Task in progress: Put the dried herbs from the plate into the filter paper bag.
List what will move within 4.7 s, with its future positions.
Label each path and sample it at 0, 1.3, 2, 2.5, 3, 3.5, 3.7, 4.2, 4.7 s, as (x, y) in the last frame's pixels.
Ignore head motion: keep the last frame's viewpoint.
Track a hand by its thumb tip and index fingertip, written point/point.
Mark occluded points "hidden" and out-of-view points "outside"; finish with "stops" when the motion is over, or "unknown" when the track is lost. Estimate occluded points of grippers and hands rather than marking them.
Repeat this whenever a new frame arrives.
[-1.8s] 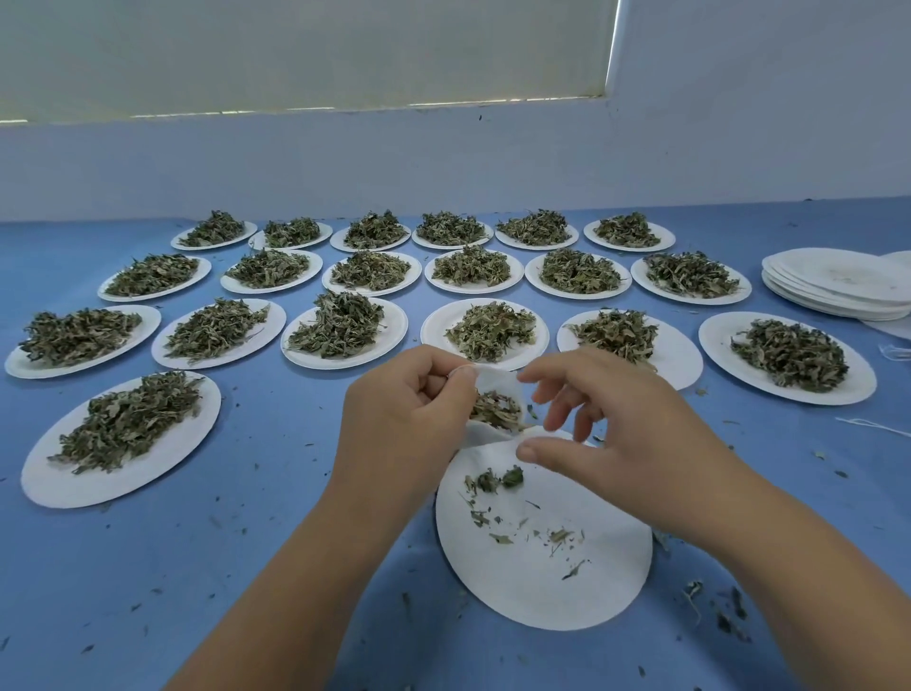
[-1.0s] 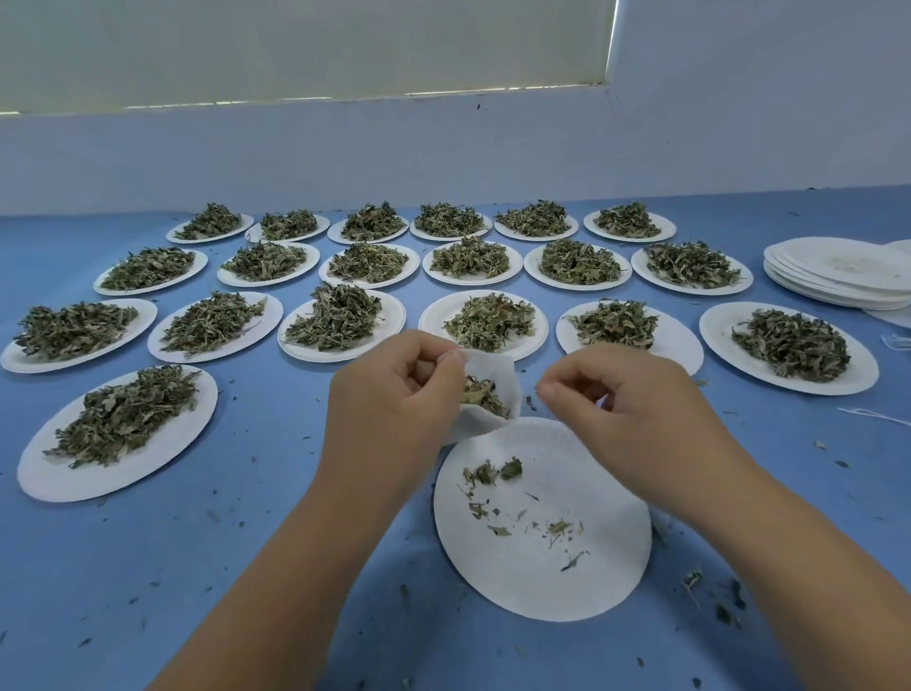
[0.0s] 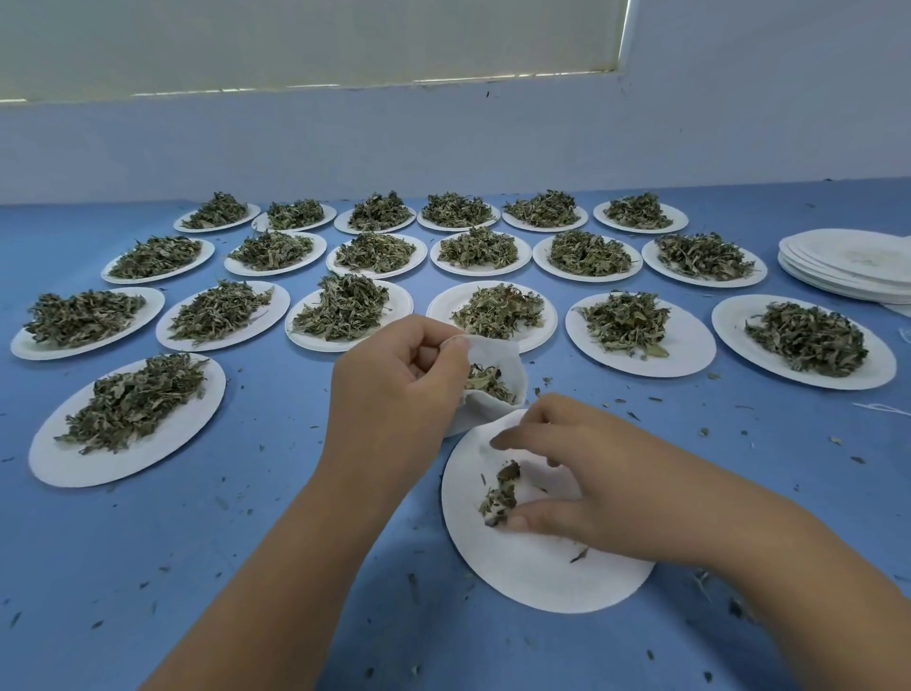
white filter paper bag: (490, 383) (495, 385) (509, 390) (507, 388) (504, 389) (507, 387) (511, 390) (530, 392) (551, 406)
small clump of dried herbs: (501, 494) (561, 434) (502, 391) hidden hidden hidden hidden hidden hidden
left hand: (459, 338)/(474, 356) (463, 343)/(481, 360) (475, 349)/(489, 370) (471, 349)/(486, 367) (471, 349)/(485, 367) (473, 350)/(485, 368) (484, 356)/(496, 374) (498, 362)/(512, 376) (523, 378)/(542, 392)
right hand: (497, 519)/(476, 439) (536, 455)/(528, 453) (538, 399)/(531, 390) (567, 507)/(565, 519) (521, 516)/(508, 497) (540, 505)/(538, 515) (536, 422)/(540, 430) (522, 404)/(520, 368) (507, 403)/(500, 400)

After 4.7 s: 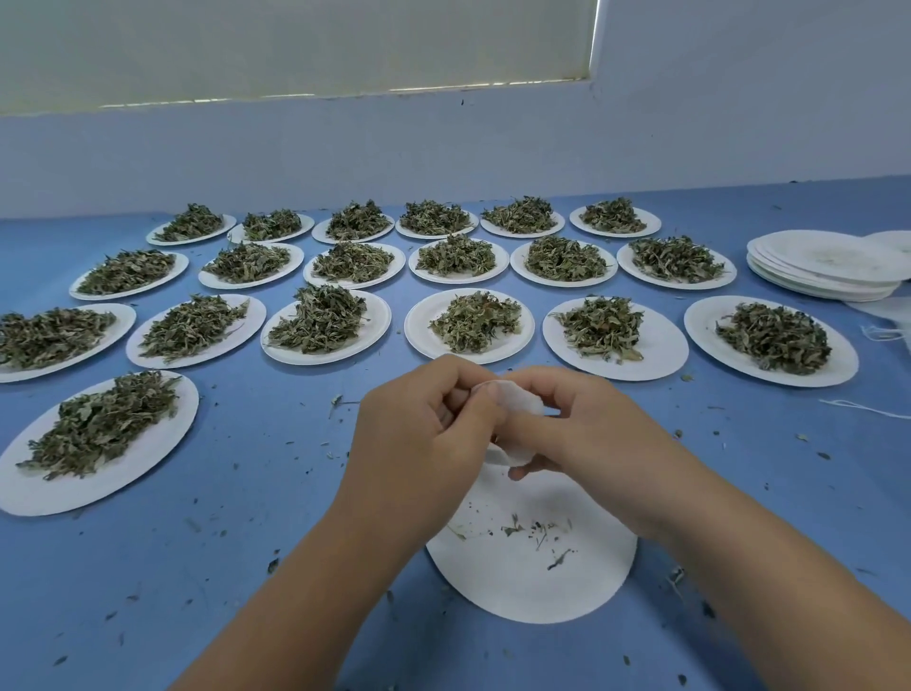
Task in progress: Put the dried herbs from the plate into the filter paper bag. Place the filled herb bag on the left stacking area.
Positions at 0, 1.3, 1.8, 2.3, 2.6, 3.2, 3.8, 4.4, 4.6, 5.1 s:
white filter paper bag: (512, 420) (554, 419) (537, 378) (11, 351) outside outside outside hidden hidden hidden
white paper plate: (531, 529) (531, 529) (531, 529) (531, 529) (531, 529) (531, 529) (531, 529) (531, 529) (543, 525) (685, 421)
left hand: (495, 389)/(513, 402) (540, 410)/(555, 410) (521, 454)/(496, 349) (194, 413)/(182, 367) outside outside outside (452, 447)/(454, 423) (473, 481)/(459, 410) (561, 405)/(558, 385)
right hand: (480, 414)/(474, 411) (493, 416)/(495, 411) (522, 360)/(508, 364) (173, 347)/(194, 318) outside outside outside (581, 428)/(570, 439) (621, 470)/(636, 500) (714, 407)/(697, 370)

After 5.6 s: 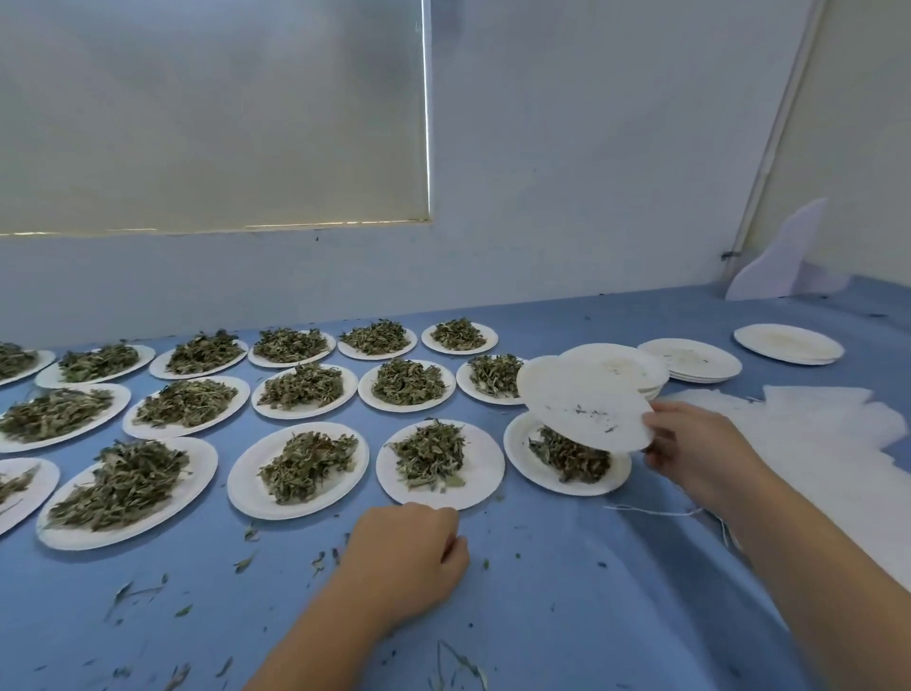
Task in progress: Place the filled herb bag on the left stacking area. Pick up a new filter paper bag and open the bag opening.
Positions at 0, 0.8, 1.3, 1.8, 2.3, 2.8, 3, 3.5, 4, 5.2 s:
white paper plate: (585, 405) (622, 365) (619, 374) stops
white filter paper bag: hidden hidden (768, 489) (768, 489) (766, 482) (711, 438) (655, 474) outside outside (257, 634)
white paper plate: (14, 493) (14, 493) (14, 493) (14, 493) (14, 493) (14, 493) (14, 493) (14, 493) (14, 493) outside
left hand: (465, 530)/(434, 544) (470, 529)/(431, 547) (464, 530)/(431, 554) (463, 537)/(429, 560) (462, 536)/(431, 561) (460, 537)/(430, 562) (455, 533)/(426, 565) (78, 626)/outside outside outside
right hand: (639, 424)/(628, 411) (652, 374)/(659, 383) (682, 475)/(707, 482) (711, 498)/(694, 480) (716, 418)/(715, 431) (726, 376)/(714, 382) (652, 400)/(641, 407) (124, 524)/(101, 529) (77, 622)/(75, 611) (304, 541)/(284, 525)

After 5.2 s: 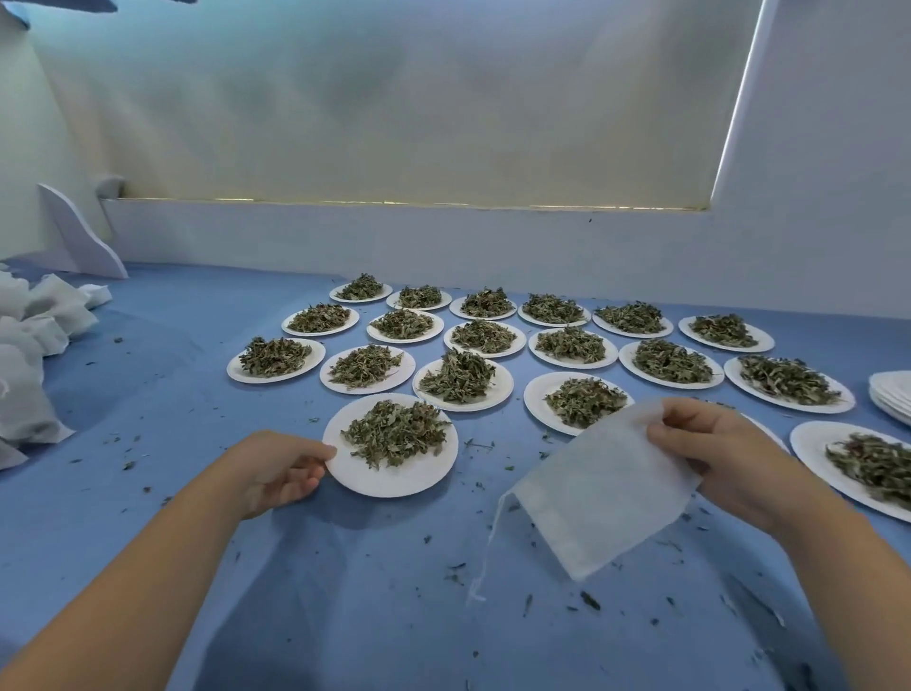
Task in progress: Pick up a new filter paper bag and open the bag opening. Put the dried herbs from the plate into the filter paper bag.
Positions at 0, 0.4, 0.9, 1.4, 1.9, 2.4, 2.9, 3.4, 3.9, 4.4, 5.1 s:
white filter paper bag: (605, 487) (690, 381) (600, 392) (553, 429) (537, 414) (570, 448) (559, 436) (563, 437) (561, 441) (576, 439) (568, 458)
white paper plate: (390, 446) (550, 519) (624, 577) stops
dried green herbs: (394, 432) (556, 499) (635, 559) stops
left hand: (337, 460)/(329, 460) (480, 508)/(474, 501) (540, 527)/(531, 527) (526, 364)/(537, 424) (521, 394)/(532, 403) (562, 465)/(558, 410) (550, 428)/(540, 445) (569, 431)/(547, 444) (541, 430)/(542, 442) (563, 439)/(575, 434) (555, 442)/(559, 454)
right hand: (648, 437)/(626, 423) (764, 341)/(748, 318) (654, 345)/(644, 334) (584, 390)/(577, 387) (558, 414)/(598, 350) (580, 424)/(585, 398) (574, 399)/(599, 409) (580, 434)/(578, 419) (567, 455)/(562, 427) (581, 452)/(561, 425) (596, 525)/(587, 488)

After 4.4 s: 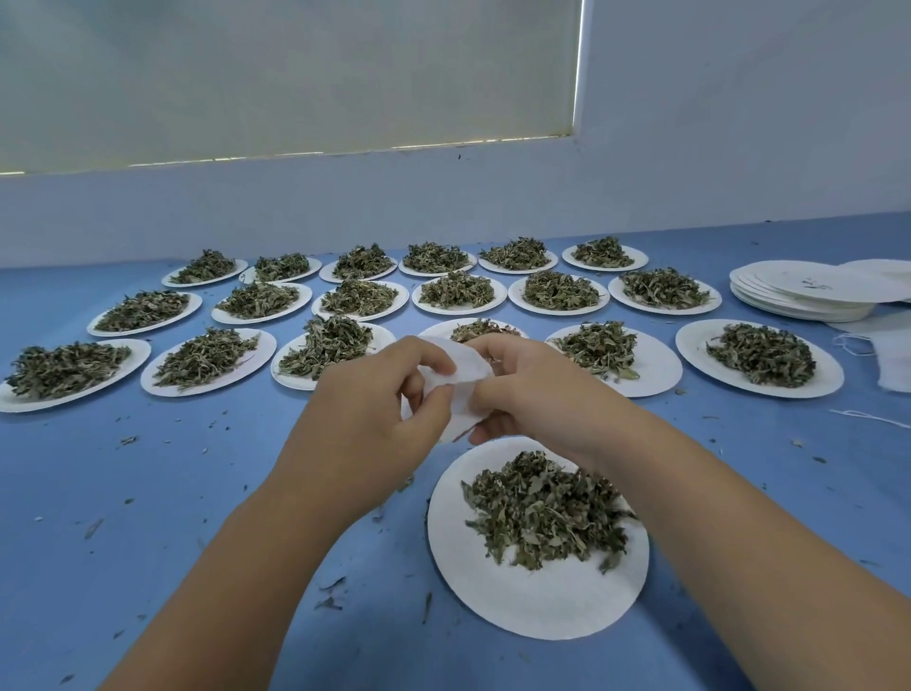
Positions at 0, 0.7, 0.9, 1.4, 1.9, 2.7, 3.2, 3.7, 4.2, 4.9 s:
white filter paper bag: (455, 385) (450, 410) (459, 421) (459, 424) (469, 432) (473, 433) (466, 422) (465, 414) (471, 417) (453, 407)
dried green herbs: (545, 510) (545, 510) (540, 507) (536, 504) (509, 440) (486, 436) (542, 525) (542, 525) (542, 525) (502, 515)
left hand: (441, 389)/(453, 379) (435, 395)/(441, 408) (442, 404)/(448, 417) (436, 407)/(444, 420) (455, 412)/(455, 430) (471, 412)/(472, 430) (450, 389)/(453, 411) (455, 390)/(464, 407) (452, 392)/(459, 412) (429, 380)/(436, 402)
right hand: (468, 401)/(441, 374) (497, 482)/(484, 441) (503, 486)/(483, 450) (500, 478)/(485, 473) (492, 440)/(482, 431) (477, 441)/(479, 423) (484, 425)/(495, 388) (458, 478)/(434, 447) (479, 444)/(468, 437) (469, 540)/(442, 481)

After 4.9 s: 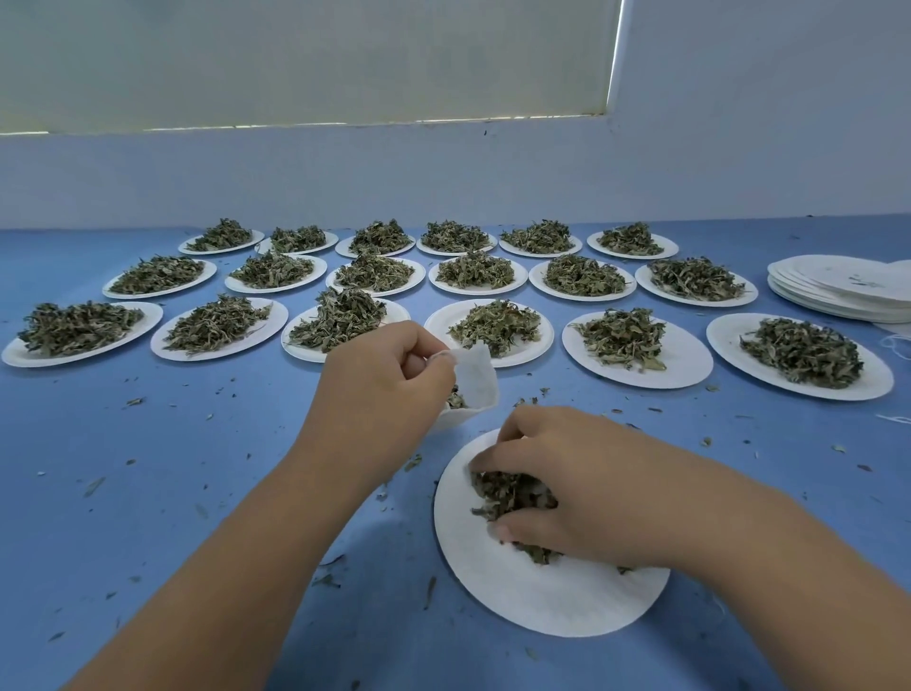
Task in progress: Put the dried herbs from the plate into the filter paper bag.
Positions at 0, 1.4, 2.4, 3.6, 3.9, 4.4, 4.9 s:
white filter paper bag: (468, 385) (491, 410) (494, 415) (505, 399) (517, 416) stops
dried green herbs: (515, 502) (530, 414) (504, 421) (588, 515) (588, 515) (587, 515) (579, 512)
left hand: (444, 355)/(450, 378) (478, 381)/(480, 400) (481, 383)/(490, 404) (483, 372)/(487, 394) (494, 389)/(500, 410) stops
right hand: (478, 525)/(452, 462) (503, 425)/(496, 406) (496, 403)/(481, 413) (583, 375)/(537, 373) (593, 472)/(572, 435) (583, 522)/(555, 462) (571, 510)/(548, 465)

